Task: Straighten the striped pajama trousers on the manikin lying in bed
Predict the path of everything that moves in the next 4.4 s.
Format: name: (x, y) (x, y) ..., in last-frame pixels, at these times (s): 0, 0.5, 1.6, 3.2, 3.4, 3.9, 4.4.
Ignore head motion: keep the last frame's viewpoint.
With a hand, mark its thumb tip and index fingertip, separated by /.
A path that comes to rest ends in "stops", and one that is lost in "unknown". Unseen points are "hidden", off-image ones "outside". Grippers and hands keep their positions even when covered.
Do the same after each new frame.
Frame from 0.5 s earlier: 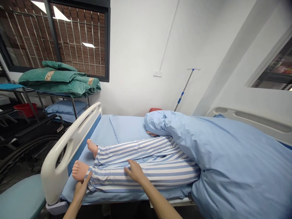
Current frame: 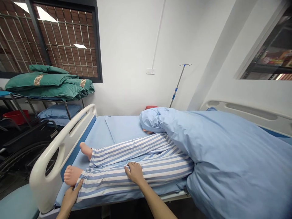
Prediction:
manikin's left leg in striped pajamas: (132, 178) (133, 177) (138, 178) stops
manikin's right leg in striped pajamas: (129, 150) (129, 150) (129, 150) (138, 135) (141, 131) (145, 125) (140, 133)
right hand: (126, 166)/(128, 167) (127, 167)/(128, 167) (131, 158)/(130, 157) (132, 143)/(130, 144) (136, 138)/(134, 138) (142, 135)/(140, 130) (136, 142)/(133, 141)

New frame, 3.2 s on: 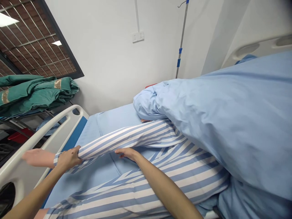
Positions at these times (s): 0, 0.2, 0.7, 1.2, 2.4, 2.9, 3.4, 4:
manikin's right leg in striped pajamas: (123, 137) (126, 131) (130, 121) (123, 135) (132, 124) (122, 137) (122, 136) (130, 123)
left hand: (81, 159)/(81, 152) (92, 158)/(91, 151) (110, 153)/(107, 147) (76, 158)/(79, 150) (109, 156)/(106, 150) (79, 158)/(81, 150) (77, 158)/(80, 150) (109, 154)/(106, 147)
right hand: (115, 152)/(115, 152) (118, 146)/(117, 144) (124, 139)/(122, 132) (117, 152)/(116, 150) (127, 144)/(122, 135) (118, 156)/(115, 147) (117, 153)/(115, 148) (124, 140)/(122, 131)

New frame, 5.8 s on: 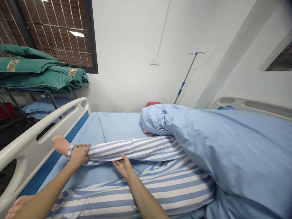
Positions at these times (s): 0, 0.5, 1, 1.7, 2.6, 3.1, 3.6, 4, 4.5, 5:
manikin's left leg in striped pajamas: (128, 198) (128, 198) (128, 198) (126, 187) (117, 184) (117, 189) (122, 180) (125, 180) (139, 170) (145, 166)
manikin's right leg in striped pajamas: (128, 150) (126, 152) (125, 154) (127, 162) stops
left hand: (85, 154)/(89, 148) (84, 157)/(89, 151) (83, 163)/(88, 154) (83, 218)/(90, 192) (80, 212)/(87, 190) (79, 210)/(89, 190) (71, 211)/(86, 186) outside/(87, 193) (105, 216)/(108, 191) (110, 210)/(113, 183)
right hand: (120, 155)/(119, 154) (119, 157)/(117, 157) (118, 159)/(117, 160) (154, 211)/(150, 203) outside outside outside outside outside/(160, 214) outside/(174, 213)

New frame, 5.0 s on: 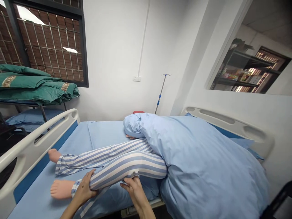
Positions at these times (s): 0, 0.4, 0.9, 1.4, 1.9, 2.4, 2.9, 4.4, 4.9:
manikin's left leg in striped pajamas: (125, 165) (121, 169) (105, 181) (115, 173) (123, 167) (118, 172) (110, 182) (109, 179) (105, 180)
left hand: (91, 190)/(96, 172) (69, 191)/(81, 176) (47, 192)/(63, 177) (63, 188)/(73, 175) (86, 191)/(89, 178) (68, 188)/(78, 173) (50, 193)/(63, 181) (55, 195)/(68, 183) (51, 197)/(64, 183)
right hand: (126, 178)/(127, 174) (122, 183)/(124, 179) (110, 192)/(110, 191) (117, 186)/(118, 187) (126, 178)/(126, 176) (125, 184)/(125, 184) (113, 190)/(111, 188) (117, 185)/(116, 183) (110, 185)/(110, 186)

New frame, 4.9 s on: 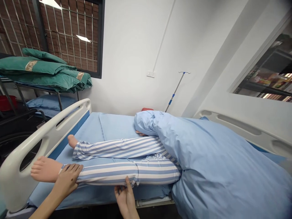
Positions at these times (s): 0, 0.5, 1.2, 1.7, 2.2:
manikin's left leg in striped pajamas: (121, 172) (117, 173) (115, 173) (114, 176) (118, 173)
left hand: (72, 178)/(83, 168) (73, 178)/(83, 168) (70, 177)/(79, 167) (69, 180)/(77, 170) (69, 174)/(79, 165)
right hand: (127, 177)/(125, 178) (123, 179)/(122, 180) (117, 180)/(117, 180) (114, 182)/(114, 182) (113, 180)/(113, 180)

